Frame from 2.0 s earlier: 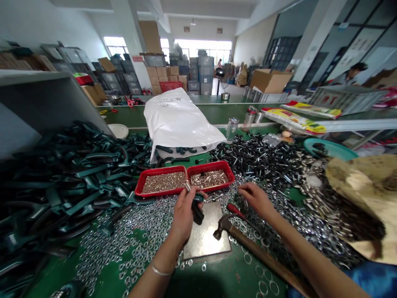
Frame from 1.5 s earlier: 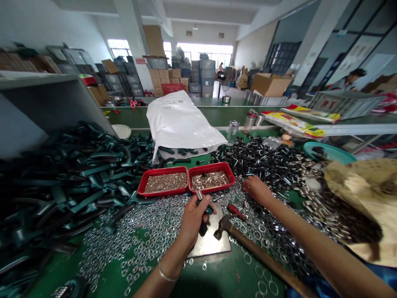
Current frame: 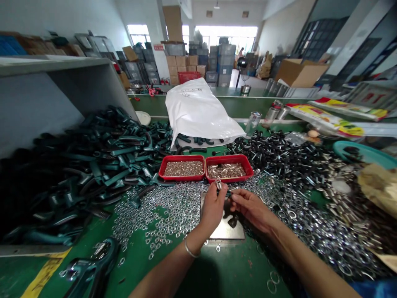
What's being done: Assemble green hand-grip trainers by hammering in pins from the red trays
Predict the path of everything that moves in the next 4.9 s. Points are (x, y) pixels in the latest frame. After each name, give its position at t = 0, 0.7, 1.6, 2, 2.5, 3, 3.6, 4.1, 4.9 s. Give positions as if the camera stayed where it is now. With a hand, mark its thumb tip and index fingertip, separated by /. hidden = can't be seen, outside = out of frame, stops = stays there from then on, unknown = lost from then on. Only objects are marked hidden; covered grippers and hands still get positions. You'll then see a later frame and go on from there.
green grip handle with black padding and screw socket: (226, 203) (233, 203) (228, 208) (229, 208) (232, 201) (233, 202) (221, 214) (227, 205) (237, 221)
silver coil spring: (218, 184) (222, 186) (222, 185) (223, 184) (225, 187) (225, 187) (220, 188) (218, 193) (227, 200)
black-headed adjustment screw: hidden hidden (248, 203) (242, 201) (238, 201) (239, 202) (231, 204) (232, 205) (246, 218)
small silver ring nut: (232, 193) (241, 202) (233, 198) (236, 199) (235, 199) (236, 200) (228, 202) (229, 205) (242, 213)
left hand: (224, 186)/(226, 188) (230, 188)/(232, 190) (230, 187)/(231, 192) (231, 187)/(232, 193) (232, 190)/(232, 192) (232, 191)/(234, 193) (229, 190)/(227, 196) (225, 193)/(224, 198) unknown
right hand: (233, 196)/(231, 197) (239, 208)/(234, 195) (250, 209)/(249, 203) (247, 206)/(247, 201) (239, 200)/(240, 208) (235, 206)/(234, 207) (228, 207)/(232, 207) (232, 204)/(228, 209) (250, 220)/(244, 217)

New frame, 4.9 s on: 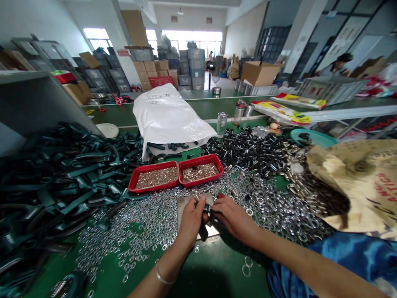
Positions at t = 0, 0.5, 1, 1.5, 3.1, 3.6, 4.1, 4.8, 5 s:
green grip handle with black padding and screw socket: (205, 219) (211, 217) (215, 217) (197, 214) (200, 215) hidden hidden (199, 223) (201, 218)
silver coil spring: (197, 201) (203, 204) (207, 204) (185, 198) (188, 201) hidden hidden (190, 208) (193, 203)
black-headed adjustment screw: (213, 214) (216, 220) (221, 220) (234, 211) (210, 213) hidden hidden (205, 222) (208, 216)
small silver ring nut: (210, 210) (213, 216) (219, 214) (201, 206) (204, 212) hidden hidden (202, 219) (204, 215)
right hand: (216, 215)/(212, 213) (217, 212)/(212, 227) (223, 212)/(222, 217) (236, 215)/(234, 212) (213, 219)/(209, 214) (204, 216)/(203, 210) (207, 211)/(202, 232) (206, 215)/(207, 230) (205, 222)/(210, 226)

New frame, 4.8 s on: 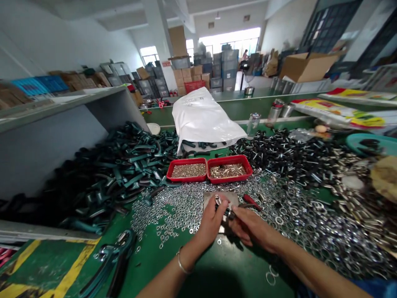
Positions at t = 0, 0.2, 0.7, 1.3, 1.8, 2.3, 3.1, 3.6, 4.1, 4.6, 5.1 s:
green grip handle with black padding and screw socket: (226, 215) (228, 211) (233, 218) (222, 204) (222, 207) (222, 210) (222, 210) (222, 210) (222, 210) (222, 210) (222, 205)
silver coil spring: (218, 201) (220, 197) (225, 208) (212, 194) (228, 204) (229, 203) (229, 203) (229, 203) (229, 203) (231, 206) (236, 202)
claw hammer with wooden handle: (260, 229) (260, 229) (260, 229) (260, 229) (260, 229) (260, 229) (259, 227) (263, 211) (260, 209) (264, 201) (264, 201)
small silver ring nut: (228, 214) (230, 210) (234, 216) (224, 204) (224, 210) (225, 217) (225, 217) (225, 217) (225, 217) (225, 217) (228, 212)
left hand: (224, 200)/(228, 202) (227, 200)/(229, 201) (231, 205)/(231, 207) (218, 192)/(218, 195) (231, 205)/(228, 204) (229, 173)/(232, 173) (224, 199)/(222, 201) (228, 208)/(225, 201) (229, 225)/(219, 190) (186, 151)/(185, 150) (209, 144)/(208, 140)
right hand: (234, 209)/(233, 224) (233, 215)/(235, 222) (238, 211)/(234, 224) (226, 201)/(228, 204) (235, 208)/(236, 210) (261, 208)/(257, 211) (263, 234)/(264, 233) (261, 214)/(257, 214) (258, 208)/(253, 208) (231, 205)/(228, 206) (233, 203)/(232, 202)

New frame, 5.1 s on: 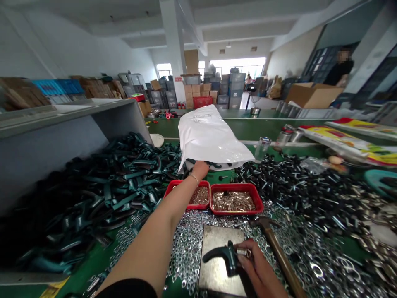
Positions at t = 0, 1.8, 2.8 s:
green grip handle with black padding and screw socket: (226, 254) (239, 271) (221, 280)
silver coil spring: (243, 252) (236, 244) hidden
green grip handle with curved head: hidden (228, 231) (220, 246)
left hand: (214, 167)/(212, 163) (232, 248)/(229, 239) (221, 201)/(220, 203)
right hand: (241, 255)/(238, 251) (243, 249)/(244, 258) (231, 204)/(232, 205)

